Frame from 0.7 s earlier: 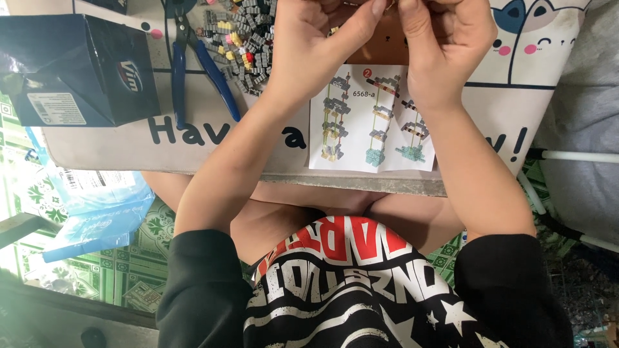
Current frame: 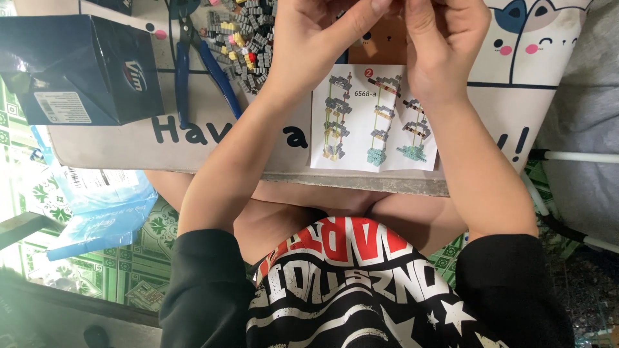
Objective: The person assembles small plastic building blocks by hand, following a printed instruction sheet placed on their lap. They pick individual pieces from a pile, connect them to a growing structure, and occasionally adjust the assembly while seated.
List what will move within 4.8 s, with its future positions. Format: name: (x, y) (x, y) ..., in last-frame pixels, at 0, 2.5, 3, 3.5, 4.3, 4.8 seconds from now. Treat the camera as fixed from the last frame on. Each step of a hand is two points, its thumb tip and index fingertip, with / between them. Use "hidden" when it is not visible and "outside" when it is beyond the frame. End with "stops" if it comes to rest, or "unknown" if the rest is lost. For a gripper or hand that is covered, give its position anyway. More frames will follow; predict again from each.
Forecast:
small gray building block: hidden hidden hidden (351, 14) outside (380, 1)
left hand: (378, 10)/outside outside outside outside outside (362, 4)/outside
right hand: (411, 3)/outside (363, 9)/outside (363, 7)/outside (361, 9)/outside outside outside

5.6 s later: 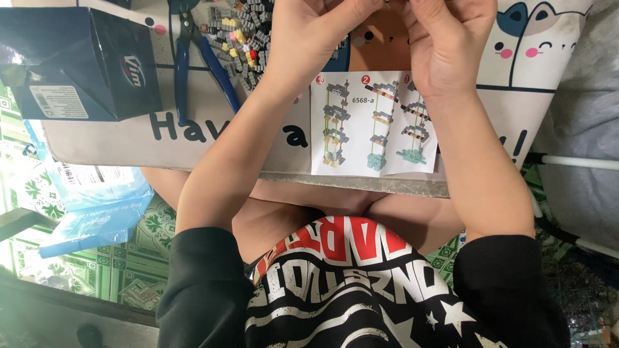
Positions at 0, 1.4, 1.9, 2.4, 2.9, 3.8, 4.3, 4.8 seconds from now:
left hand: (372, 1)/outside (378, 12)/(380, 1) (380, 6)/outside (394, 10)/outside (397, 10)/outside (393, 11)/outside outside outside
right hand: outside (419, 2)/outside outside (420, 2)/outside (424, 2)/outside (433, 4)/outside (356, 33)/(341, 9) (363, 19)/(360, 13)

